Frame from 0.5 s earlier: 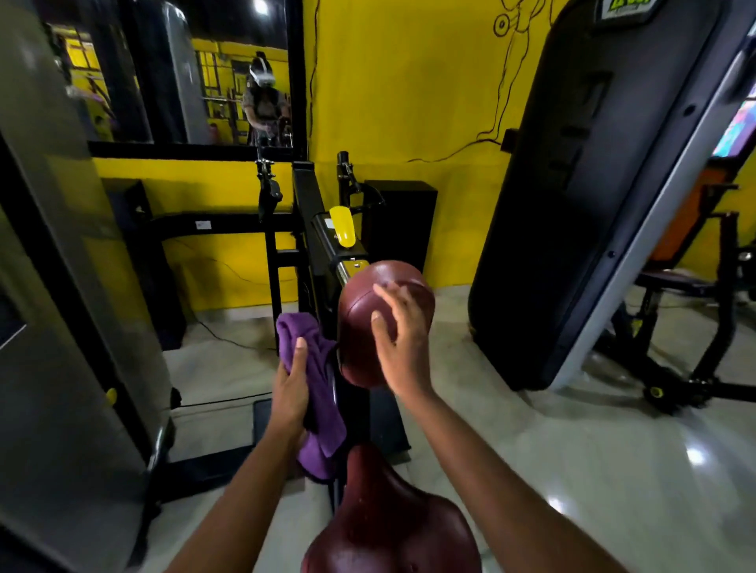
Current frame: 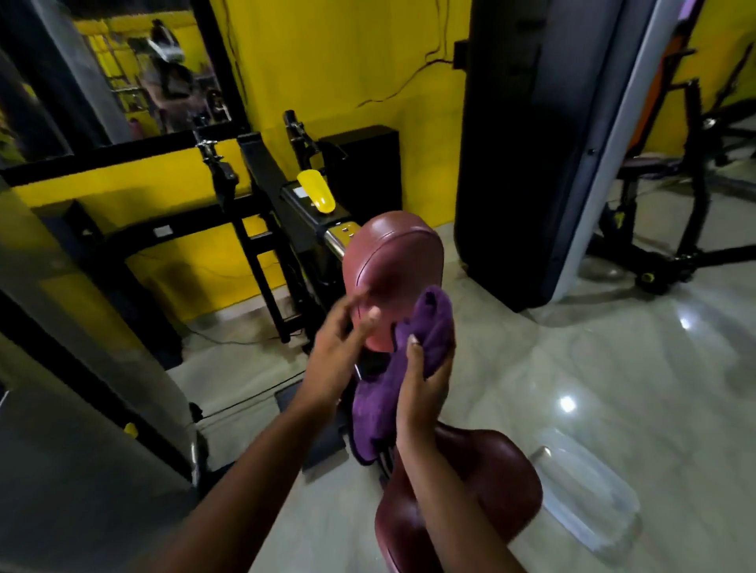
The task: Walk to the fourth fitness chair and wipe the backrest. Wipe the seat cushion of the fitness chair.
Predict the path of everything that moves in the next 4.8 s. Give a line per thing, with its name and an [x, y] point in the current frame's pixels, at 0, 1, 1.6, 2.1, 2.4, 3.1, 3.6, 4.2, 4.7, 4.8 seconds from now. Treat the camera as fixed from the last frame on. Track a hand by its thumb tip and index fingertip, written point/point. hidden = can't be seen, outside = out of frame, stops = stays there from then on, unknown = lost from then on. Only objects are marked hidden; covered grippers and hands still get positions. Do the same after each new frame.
purple cloth: [404, 366] [442, 275] [435, 387] [494, 504] [425, 523] [412, 438] [401, 459] [402, 433] [419, 412] [434, 426]
left hand: [367, 301]/[366, 278] [367, 257]/[369, 229] [351, 354]/[354, 339] [391, 508]/[394, 501] [363, 548]/[366, 548] [371, 511]/[370, 518] [372, 519]/[370, 517] [385, 479]/[382, 488] [405, 454]/[397, 469] [405, 453]/[398, 468]
right hand: [413, 335]/[445, 323] [430, 269]/[456, 273] [437, 357]/[451, 346] [461, 488]/[455, 454] [396, 547]/[384, 511] [407, 456]/[396, 431] [386, 486]/[385, 470] [385, 462]/[390, 448] [399, 414]/[411, 395] [416, 430]/[429, 408]

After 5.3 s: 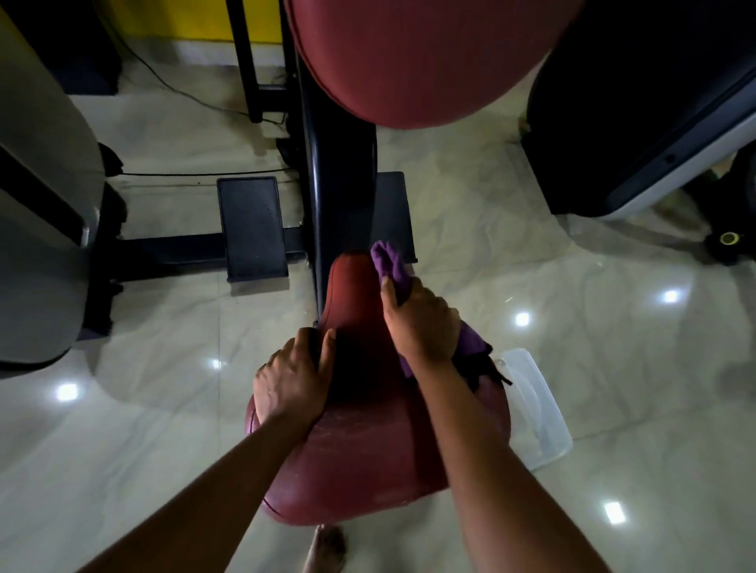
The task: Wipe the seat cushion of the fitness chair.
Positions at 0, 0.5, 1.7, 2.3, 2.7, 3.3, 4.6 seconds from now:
purple cloth: [425, 313] [498, 401] [429, 436] [422, 384] [417, 469] outside outside
left hand: [331, 334]/[318, 342] [334, 334]/[314, 344] [319, 351]/[311, 336] [317, 350]/[312, 335] [324, 353]/[307, 338] [182, 552]/[222, 526] [684, 382]/[651, 365]
right hand: [390, 280]/[409, 297] [500, 361]/[502, 375] [399, 400]/[444, 380] [393, 362]/[424, 329] [388, 446]/[431, 428] outside outside/[753, 426]

